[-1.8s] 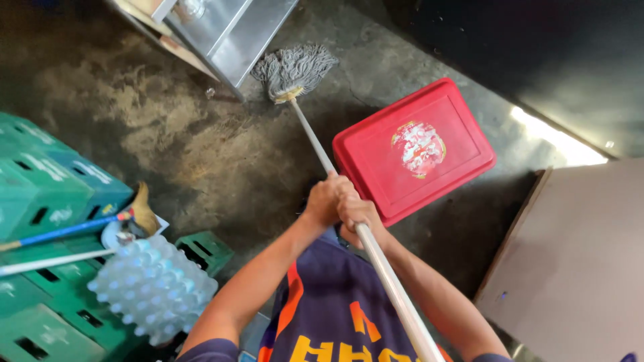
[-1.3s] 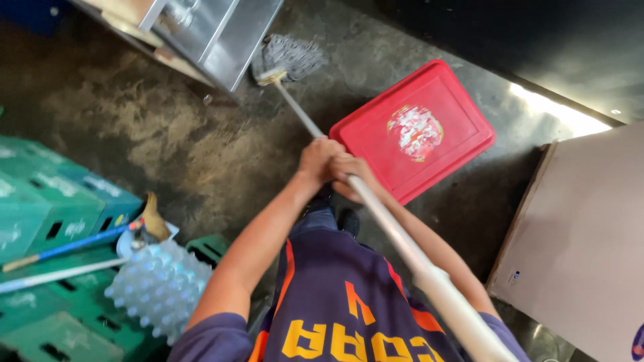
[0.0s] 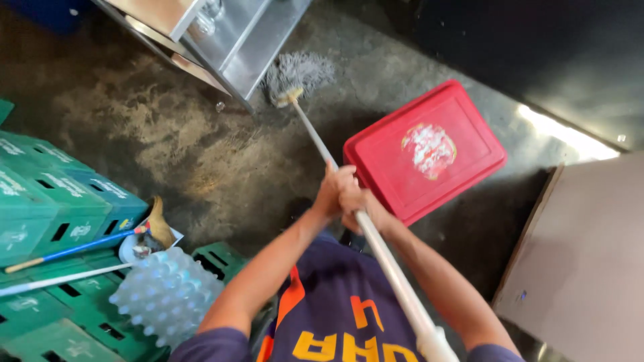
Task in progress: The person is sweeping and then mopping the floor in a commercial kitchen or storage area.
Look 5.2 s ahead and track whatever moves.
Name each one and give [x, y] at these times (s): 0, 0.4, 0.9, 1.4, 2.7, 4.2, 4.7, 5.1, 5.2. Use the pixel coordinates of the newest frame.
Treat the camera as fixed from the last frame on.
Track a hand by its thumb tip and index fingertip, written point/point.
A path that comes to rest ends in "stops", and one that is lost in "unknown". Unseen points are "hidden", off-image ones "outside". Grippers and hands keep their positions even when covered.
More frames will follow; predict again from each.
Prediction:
string mop with white handle: [322, 149] [318, 116] [320, 117] [318, 100] [310, 28] [290, 35] outside [301, 14] [294, 20]
left hand: [355, 183]/[354, 186] [352, 161]/[353, 159] [343, 190]/[333, 190] [335, 172]/[326, 166] [323, 87]/[319, 86] [281, 104]/[284, 96] [326, 37]/[325, 35] [297, 81]/[295, 75] [292, 92]/[290, 85]
right hand: [346, 217]/[357, 213] [340, 179]/[349, 176] [315, 200]/[323, 203] [309, 168]/[314, 177] [293, 73]/[295, 77] [242, 62]/[237, 71] [296, 7]/[297, 9] [253, 55]/[250, 59] [247, 63]/[243, 68]

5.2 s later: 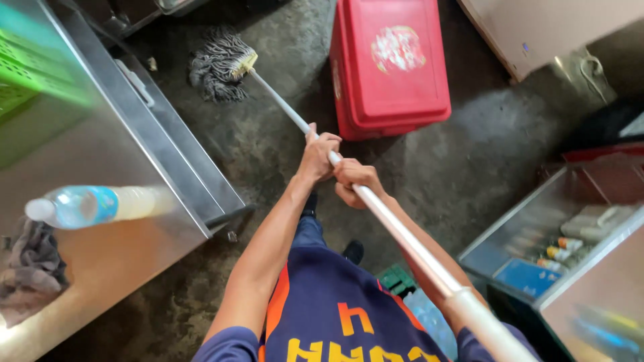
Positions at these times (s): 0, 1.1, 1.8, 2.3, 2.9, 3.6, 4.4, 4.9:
string mop with white handle: [297, 119] [282, 78] [310, 149] [310, 129] [294, 60] [310, 195] [316, 131] [323, 65]
left hand: [342, 156]/[334, 155] [309, 118]/[303, 120] [341, 197]/[336, 192] [338, 172]/[339, 172] [323, 103]/[318, 107] [338, 240]/[332, 238] [334, 170]/[325, 171] [343, 104]/[338, 103]
right hand: [340, 180]/[352, 185] [302, 135]/[312, 139] [336, 226]/[346, 234] [321, 183]/[333, 196] [302, 109]/[313, 120] [320, 261]/[330, 277] [312, 185]/[323, 198] [321, 105]/[331, 115]

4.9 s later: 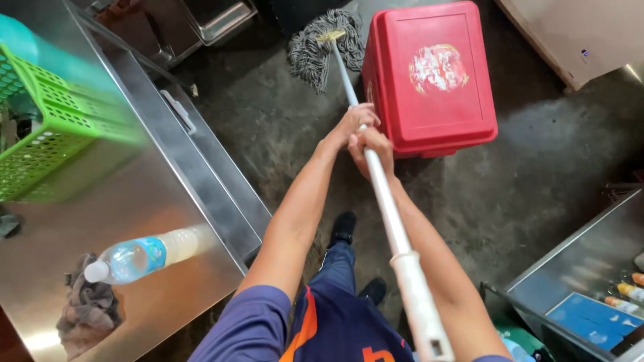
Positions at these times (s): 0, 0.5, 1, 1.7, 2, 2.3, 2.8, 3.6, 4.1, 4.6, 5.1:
string mop with white handle: [350, 93] [344, 174] [356, 256] [347, 228] [375, 259] [379, 315] [368, 245] [342, 111] [352, 180] [396, 269] [391, 258]
left hand: [372, 126]/[366, 126] [365, 201]/[359, 204] [388, 283]/[383, 281] [367, 246]/[362, 246] [404, 290]/[404, 288] [410, 358]/[412, 351] [393, 283]/[391, 281] [362, 141]/[362, 141] [377, 213]/[376, 210] [421, 299]/[419, 297] [416, 286]/[412, 285]
right hand: [350, 137]/[360, 147] [344, 237]/[354, 249] [372, 337]/[383, 352] [347, 299]/[358, 310] [392, 347]/outside outside [384, 322]/[397, 339] [345, 167]/[359, 172] [363, 253]/[379, 261] outside [409, 330]/[430, 349]

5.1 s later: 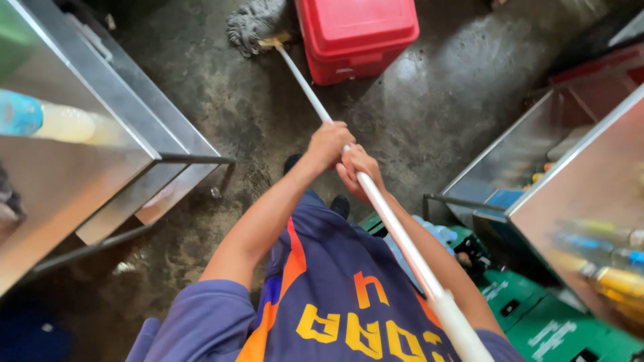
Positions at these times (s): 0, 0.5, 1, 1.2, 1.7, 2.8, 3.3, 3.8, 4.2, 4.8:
string mop with white handle: [319, 109] [364, 133] [385, 152] [404, 159] [377, 131] [271, 37] [344, 55] [361, 44] outside [338, 9]
left hand: [349, 147]/[346, 148] [408, 186]/[401, 180] [443, 211]/[445, 205] [462, 211]/[463, 207] [429, 183]/[427, 178] [306, 67]/[307, 74] [379, 79]/[377, 84] [400, 70]/[395, 75] [352, 30]/[347, 35] [379, 35]/[375, 42]
right hand: [337, 165]/[355, 175] [412, 209]/[433, 216] [466, 235]/[490, 244] [507, 226]/[511, 238] [442, 197]/[452, 203] [308, 99]/[323, 92] [412, 109]/[429, 98] [428, 84]/[442, 82] [372, 30]/[383, 24] [411, 30]/[424, 22]

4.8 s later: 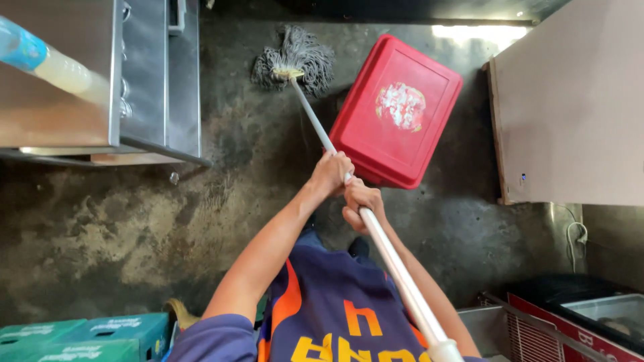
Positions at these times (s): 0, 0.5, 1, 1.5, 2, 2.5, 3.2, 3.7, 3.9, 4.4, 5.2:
string mop with white handle: [324, 138] [351, 194] [334, 148] [305, 96] [293, 71] [344, 160] [328, 180] [263, 139] [249, 126] [262, 142] [394, 227]
left hand: [353, 175]/[346, 178] [385, 230]/[378, 230] [369, 183]/[363, 185] [340, 125]/[333, 126] [326, 104]/[320, 107] [379, 176]/[373, 180] [367, 189]/[358, 197] [301, 155]/[291, 160] [287, 143]/[277, 148] [302, 156]/[296, 161] [433, 223]/[426, 226]
right hand: [350, 198]/[361, 201] [394, 277]/[411, 278] [378, 212]/[391, 213] [343, 144]/[353, 142] [329, 121]/[340, 117] [400, 213]/[411, 206] [387, 225]/[397, 218] [312, 189]/[319, 180] [295, 174]/[303, 166] [317, 186]/[324, 179] [486, 270]/[495, 263]

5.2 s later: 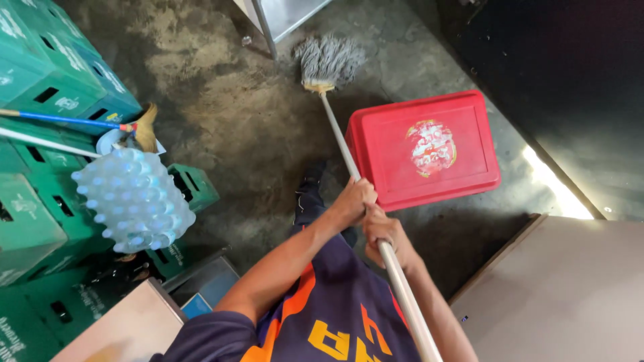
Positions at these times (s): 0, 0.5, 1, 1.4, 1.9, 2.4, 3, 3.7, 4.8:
string mop with white handle: [350, 163] [339, 108] [321, 39] [325, 79] [347, 169] [325, 116] [302, 55] [325, 165] [214, 66]
left hand: [375, 207]/[369, 203] [368, 148]/[360, 148] [348, 85]/[340, 82] [349, 125]/[340, 122] [373, 215]/[367, 210] [353, 167]/[339, 166] [325, 110]/[317, 107] [350, 205]/[343, 202] [256, 69]/[253, 79]
right hand: [369, 243]/[381, 240] [361, 171]/[372, 169] [336, 95]/[344, 90] [338, 140]/[348, 136] [369, 251]/[383, 252] [336, 182]/[348, 186] [301, 114]/[310, 112] [338, 236]/[349, 243] [104, 5]/[153, 27]

